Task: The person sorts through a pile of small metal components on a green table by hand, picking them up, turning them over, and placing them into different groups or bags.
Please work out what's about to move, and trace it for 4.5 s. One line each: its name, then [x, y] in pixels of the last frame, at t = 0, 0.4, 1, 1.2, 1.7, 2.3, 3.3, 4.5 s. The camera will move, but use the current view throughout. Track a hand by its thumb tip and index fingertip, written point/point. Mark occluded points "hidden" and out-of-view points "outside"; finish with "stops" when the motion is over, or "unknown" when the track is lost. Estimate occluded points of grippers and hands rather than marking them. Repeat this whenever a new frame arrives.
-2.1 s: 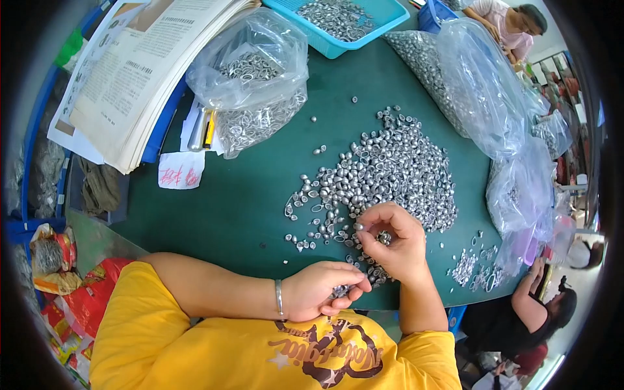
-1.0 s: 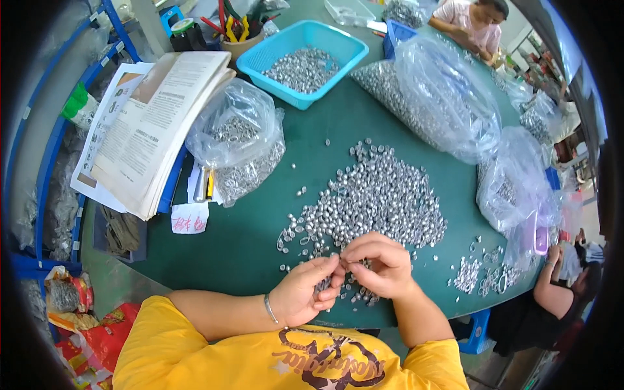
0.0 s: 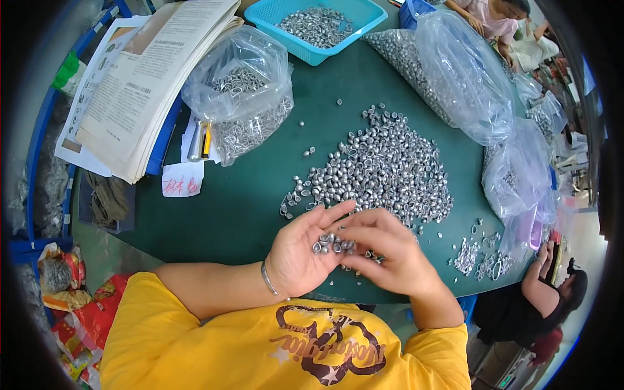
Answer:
handful of small silver metal caps: [331, 244] [339, 281] [340, 300] [338, 299] [340, 296] [344, 275] [340, 278] [337, 290]
left hand: [321, 210]/[354, 206] [355, 269]/[369, 269] [360, 292]/[370, 298] [360, 291]/[369, 297] [360, 288]/[370, 294] [358, 274]/[371, 273] [352, 265]/[373, 263] [357, 280]/[370, 285]
right hand: [355, 253]/[348, 238] [389, 232]/[390, 228] [358, 241]/[355, 235] [358, 241]/[350, 238] [357, 234]/[348, 232] [360, 176]/[345, 175] [376, 228]/[375, 222] [371, 218]/[363, 212]

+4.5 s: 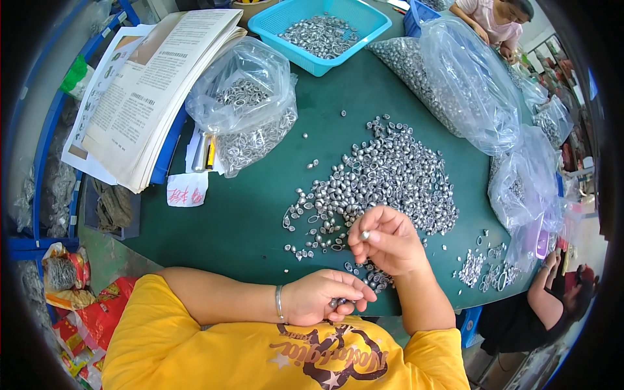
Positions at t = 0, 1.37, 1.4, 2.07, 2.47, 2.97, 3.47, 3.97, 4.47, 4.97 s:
handful of small silver metal caps: [338, 303] [342, 305] [342, 305] [343, 305] [343, 304] [343, 302] [345, 301] [342, 273] [336, 257] [324, 266]
left hand: [358, 293]/[371, 299] [363, 295]/[375, 300] [364, 295]/[375, 300] [364, 297]/[375, 302] [363, 296]/[374, 301] [363, 294]/[375, 299] [363, 293]/[376, 298] [349, 256]/[371, 258] [334, 232]/[363, 238] [337, 238]/[362, 240]
right hand: [373, 233]/[365, 228] [355, 259]/[354, 243] [356, 258]/[354, 243] [379, 217]/[368, 232] [349, 235]/[332, 224] [348, 247]/[345, 240] [375, 212]/[363, 212] [404, 174]/[390, 172] [401, 222]/[395, 205] [377, 207]/[380, 198]

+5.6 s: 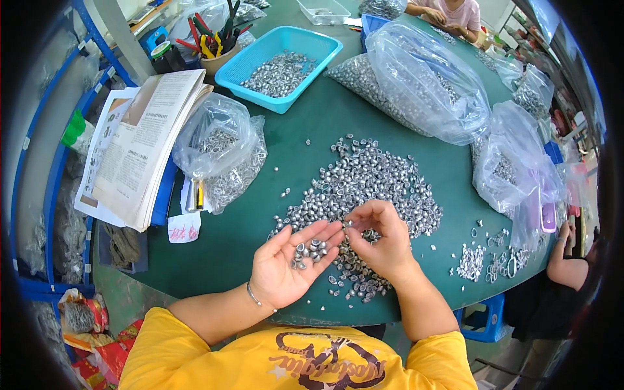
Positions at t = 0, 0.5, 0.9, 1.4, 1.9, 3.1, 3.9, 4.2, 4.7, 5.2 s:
handful of small silver metal caps: [309, 253] [308, 263] [311, 219] [315, 169] [347, 205] hidden hidden hidden hidden hidden
small silver metal cap: hidden hidden hidden hidden hidden hidden hidden [389, 295] [397, 297] [402, 306]
left hand: [290, 226]/[328, 223] [312, 242]/[330, 239] [312, 196]/[318, 203] [317, 155]/[321, 139] [347, 190]/[345, 158] [246, 236]/[246, 219] [345, 299]/[353, 292] [359, 320]/[365, 317] [357, 321]/[366, 327] [355, 309]/[374, 319]
right hand: [350, 228]/[361, 212] [343, 243]/[344, 236] [340, 236]/[341, 228] [370, 204]/[355, 196] [394, 200]/[369, 182] [471, 65]/[460, 65] [386, 296]/[392, 291] [392, 299]/[394, 292] [401, 298]/[401, 293] [405, 307]/[405, 303]

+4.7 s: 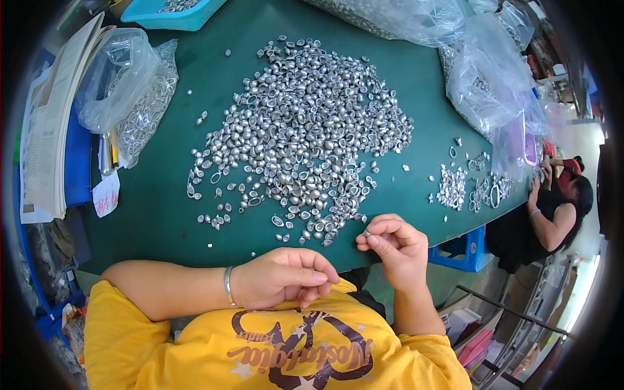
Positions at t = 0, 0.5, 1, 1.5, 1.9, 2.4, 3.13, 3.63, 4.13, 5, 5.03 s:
small silver metal cap: [367, 234] [375, 248] [317, 273] [317, 272] hidden hidden hidden hidden hidden hidden hidden
left hand: [320, 273]/[333, 279] [314, 256]/[342, 266] [316, 256]/[344, 265] [315, 256]/[342, 263] [317, 257]/[345, 265] [318, 257]/[344, 266] [313, 254]/[341, 263] [313, 253]/[339, 263] unknown
right hand: [372, 235]/[372, 229] [379, 249]/[378, 244] [364, 221]/[365, 214] [377, 233]/[379, 229] [371, 203]/[372, 197] [371, 212]/[381, 200] [386, 187]/[383, 187] [403, 188]/[392, 195] [356, 201]/[357, 195] [354, 187]/[355, 180] [355, 190]/[355, 182]

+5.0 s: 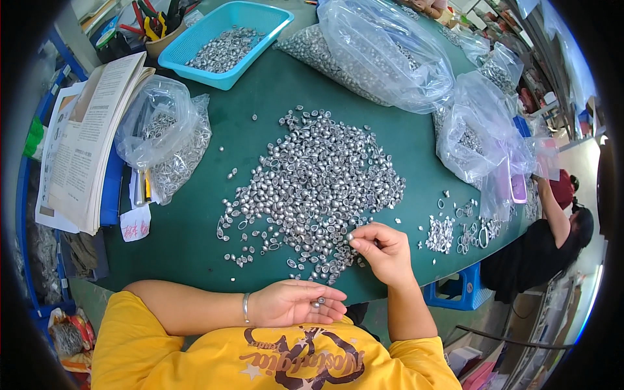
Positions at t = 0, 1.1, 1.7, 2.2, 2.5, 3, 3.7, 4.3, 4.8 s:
right hand: [354, 238]/[355, 232] [392, 229]/[388, 226] [358, 234]/[357, 229] [382, 229]/[375, 231] [345, 229]/[347, 223] [338, 233]/[339, 225] [313, 73]/[298, 79] [301, 306]/[290, 304] [347, 219]/[343, 211]

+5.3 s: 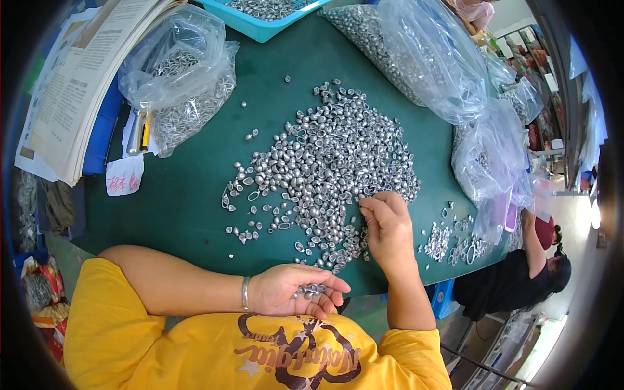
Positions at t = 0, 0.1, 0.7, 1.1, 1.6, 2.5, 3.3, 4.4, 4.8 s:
right hand: [372, 210]/[371, 203] [370, 213]/[367, 207] [373, 218]/[372, 208] [354, 195]/[355, 190] [373, 195]/[368, 190] [354, 199]/[353, 195] [431, 186]/[423, 183] [381, 188]/[373, 185] [356, 187]/[358, 178]

